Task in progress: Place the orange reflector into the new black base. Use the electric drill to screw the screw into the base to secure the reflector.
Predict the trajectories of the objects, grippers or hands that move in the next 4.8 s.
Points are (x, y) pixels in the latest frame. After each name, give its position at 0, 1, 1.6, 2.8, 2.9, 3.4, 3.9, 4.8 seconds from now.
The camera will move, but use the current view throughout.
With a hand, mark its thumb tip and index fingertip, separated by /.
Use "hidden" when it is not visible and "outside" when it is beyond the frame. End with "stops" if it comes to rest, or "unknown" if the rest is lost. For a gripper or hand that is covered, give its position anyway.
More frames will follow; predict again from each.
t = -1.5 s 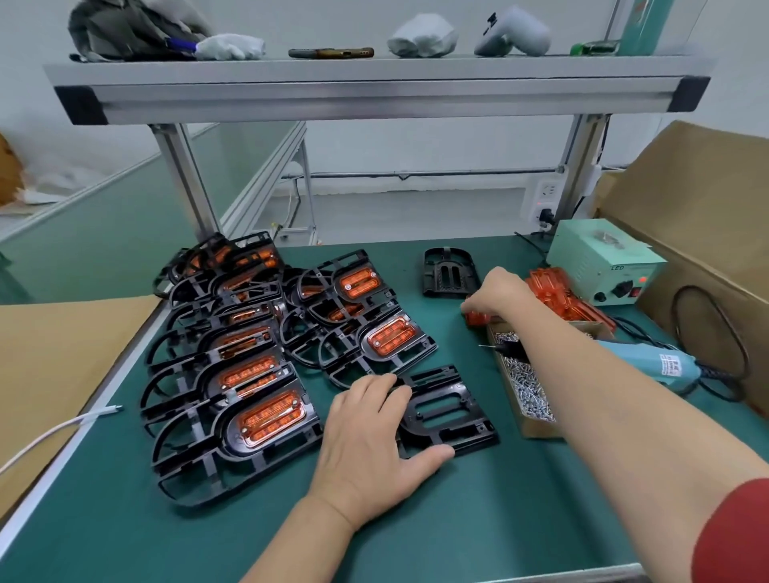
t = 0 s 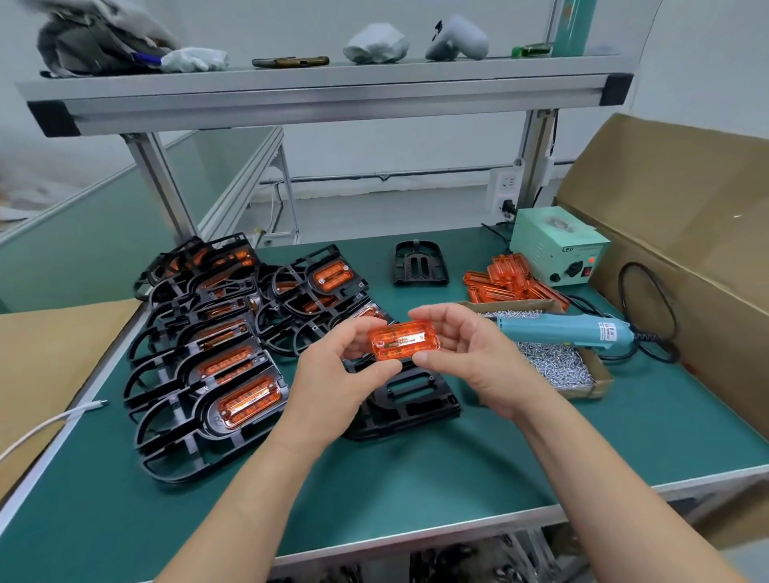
orange reflector: (404, 340) (415, 356) (404, 379) (425, 387) (425, 387) (431, 384) (412, 385) (412, 385)
teal electric drill: (555, 331) (555, 331) (555, 331) (555, 331) (555, 331) (549, 327) (545, 269) (521, 276)
left hand: (398, 361)/(392, 321) (366, 359)/(373, 353) (391, 371)/(398, 372) (412, 381)/(422, 384) (411, 380)/(421, 386) (419, 369)/(429, 380) (488, 352)/(498, 363) (434, 359)/(435, 347)
right hand: (415, 360)/(411, 317) (409, 381)/(399, 350) (401, 400)/(390, 365) (442, 349)/(437, 347) (483, 329)/(482, 329) (526, 310)/(518, 323) (523, 253)/(529, 261) (498, 252)/(503, 260)

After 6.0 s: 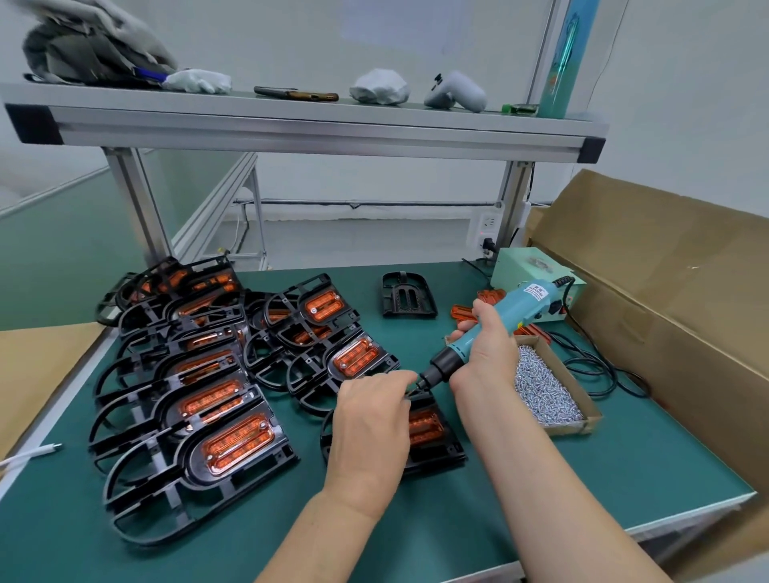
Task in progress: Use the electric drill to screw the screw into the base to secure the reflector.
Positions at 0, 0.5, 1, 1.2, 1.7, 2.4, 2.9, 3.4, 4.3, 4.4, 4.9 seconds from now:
orange reflector: (422, 427) (422, 427) (422, 427) (422, 427) (422, 427) (435, 425) (434, 423) (433, 417) stops
teal electric drill: (493, 327) (495, 323) (494, 330) (495, 331) (504, 328) (516, 313) (522, 305) (523, 296) (481, 302) (479, 304) (448, 301)
small silver screw: (411, 389) (413, 387) hidden hidden hidden (430, 404) (437, 401) (442, 400) hidden hidden hidden
left hand: (399, 403)/(416, 379) (407, 389)/(418, 361) (393, 405)/(412, 397) (395, 414)/(415, 387) (425, 408)/(428, 362) (464, 460)/(428, 418) (459, 460)/(427, 419) (456, 451)/(424, 411) stops
right hand: (468, 302)/(474, 311) (470, 295)/(473, 304) (469, 304)/(474, 311) (472, 305)/(477, 312) (479, 303)/(486, 308) (487, 292)/(495, 299) (490, 287)/(499, 295) (490, 279)/(499, 290) (447, 292)/(460, 303) (445, 293)/(457, 305) (412, 303)/(424, 303)

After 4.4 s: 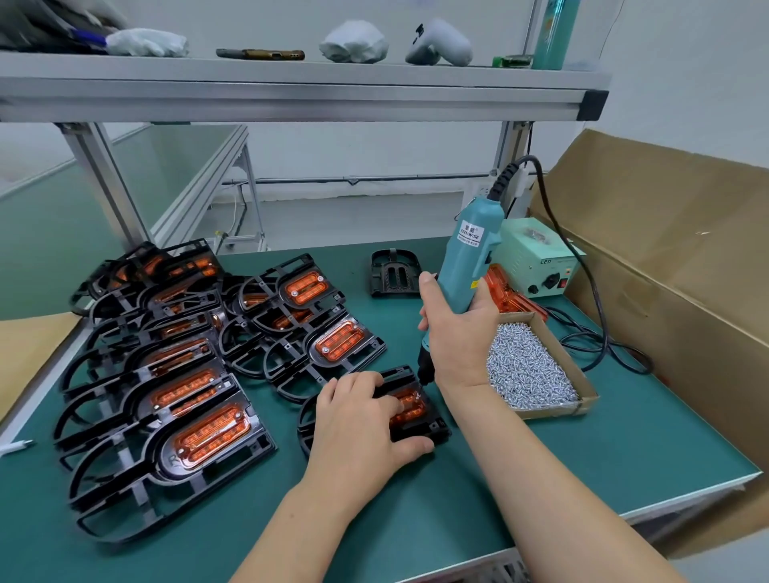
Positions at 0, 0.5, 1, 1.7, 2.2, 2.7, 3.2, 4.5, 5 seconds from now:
teal electric drill: (459, 282) (424, 281) (427, 285) (514, 263) (571, 256) (576, 267) (555, 264) (462, 281) (422, 266)
small silver screw: hidden hidden hidden hidden hidden hidden (423, 375) (372, 383) hidden
left hand: (436, 436)/(406, 394) (436, 437)/(408, 393) (438, 435)/(410, 392) (438, 413)/(414, 390) (479, 376)/(480, 373) (496, 367)/(488, 375) (411, 373)/(423, 367) (361, 398)/(367, 345) (377, 411)/(337, 358)
right hand: (424, 272)/(438, 284) (389, 284)/(401, 283) (388, 289)/(402, 297) (480, 240)/(492, 251) (536, 238)/(550, 244) (545, 248)/(556, 255) (521, 241)/(534, 253) (427, 258)/(442, 267) (382, 256)/(397, 261)

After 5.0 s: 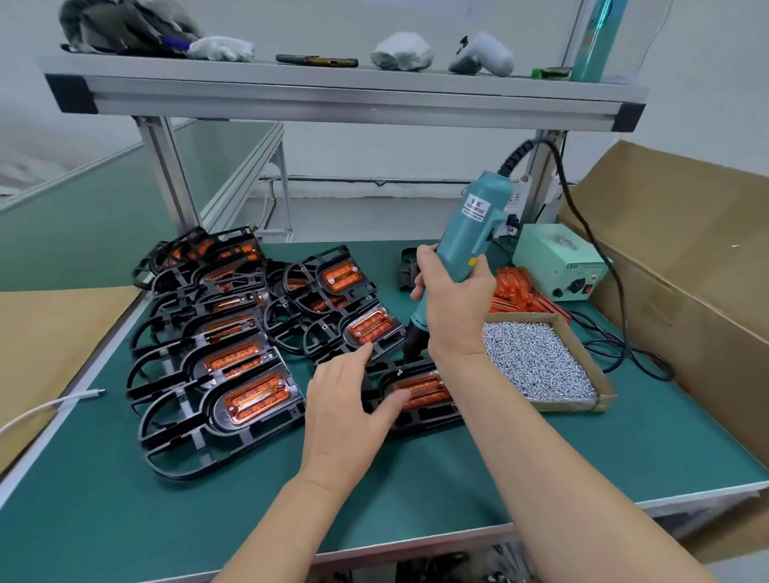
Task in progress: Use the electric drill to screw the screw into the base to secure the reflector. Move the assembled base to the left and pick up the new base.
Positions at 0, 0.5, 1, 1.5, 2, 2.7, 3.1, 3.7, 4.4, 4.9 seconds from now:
black plastic base: (396, 399) (390, 401) (385, 402) (385, 401) (387, 402) (398, 398) (391, 381) (266, 287) (221, 276) (228, 273)
orange reflector: (423, 391) (423, 391) (423, 391) (423, 391) (423, 391) (421, 392) (415, 370) (281, 271) hidden hidden
teal electric drill: (457, 258) (407, 270) (376, 275) (357, 283) (373, 279) (557, 306) (554, 334) (559, 337) stops
left hand: (406, 388)/(371, 339) (430, 430)/(388, 376) (429, 432)/(383, 379) (428, 428)/(379, 377) (427, 425)/(376, 380) (428, 426)/(378, 385) (418, 416)/(366, 360) (297, 305)/(226, 289) (241, 272)/(202, 277) (382, 340)/(369, 308)
right hand: (421, 248)/(434, 253) (375, 272)/(387, 273) (347, 282)/(360, 284) (329, 295)/(345, 293) (343, 297)/(355, 296) (563, 279)/(551, 292) (548, 316)/(555, 325) (557, 337)/(558, 334) (499, 333)/(505, 302) (476, 333)/(474, 307)

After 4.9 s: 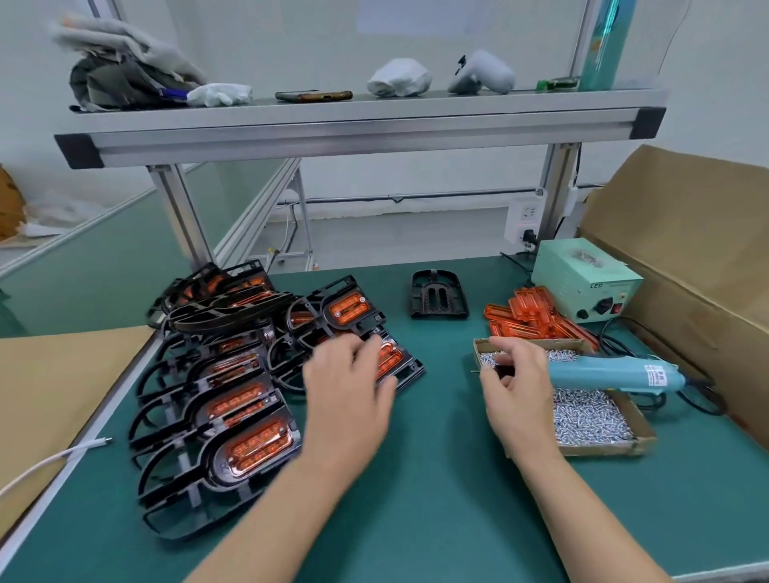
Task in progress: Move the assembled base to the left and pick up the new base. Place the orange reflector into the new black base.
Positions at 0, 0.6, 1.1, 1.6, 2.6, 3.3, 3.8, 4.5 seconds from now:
black plastic base: (437, 295) (434, 292) (441, 303) (462, 288) (424, 418) (421, 442) stops
left hand: (387, 379)/(373, 345) (420, 421)/(421, 425) (417, 421)/(417, 426) (424, 428)/(412, 385) (440, 468)/(373, 372) (438, 475)/(391, 428) (431, 453)/(402, 418) (430, 448)/(403, 415)
right hand: (491, 367)/(487, 339) (452, 316)/(436, 288) (450, 319)/(435, 296) (499, 275)/(489, 265) (482, 408)/(481, 390) (477, 341)/(479, 355) (527, 318)/(519, 287) (539, 325)/(524, 329)

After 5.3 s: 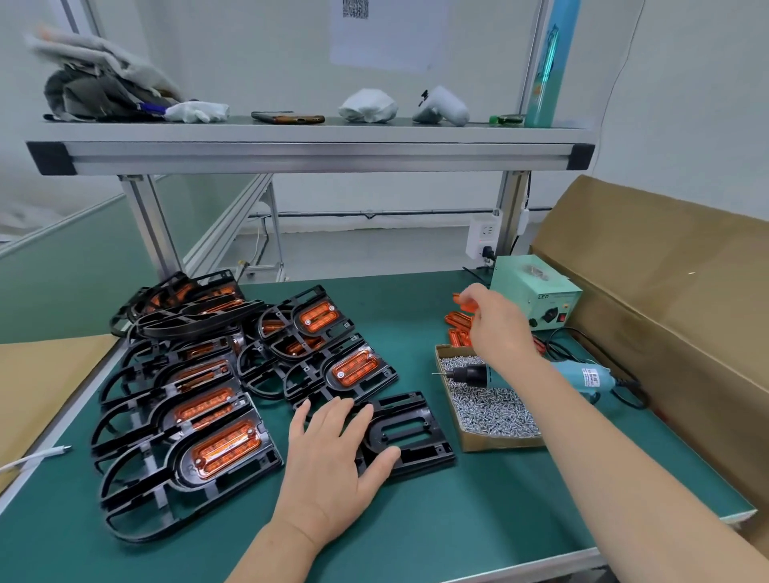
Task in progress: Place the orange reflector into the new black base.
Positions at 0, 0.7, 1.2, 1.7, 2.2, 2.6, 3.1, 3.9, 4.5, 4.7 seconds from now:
teal electric drill: (547, 376) (547, 376) (547, 376) (547, 376) (547, 376) (547, 376) (547, 376) (547, 376) (547, 376) (531, 374)
orange reflector: (466, 302) (398, 396) (394, 418) (396, 418) (395, 419) (395, 423) (413, 420) (399, 433) (411, 430) (410, 429)
left hand: (392, 445)/(370, 415) (363, 411)/(349, 381) (388, 439)/(376, 416) (390, 440)/(370, 416) (386, 435)/(366, 413) (385, 439)/(369, 403) (395, 461)/(358, 391) (394, 463)/(374, 408) (424, 432)/(410, 419) (439, 469)/(412, 427)
right hand: (484, 310)/(462, 300) (422, 400)/(404, 392) (419, 426)/(400, 408) (410, 427)/(406, 377) (396, 434)/(398, 384) (388, 442)/(392, 409) (404, 439)/(408, 406) (401, 428)/(396, 407) (516, 387)/(517, 379) (515, 367)/(520, 370)

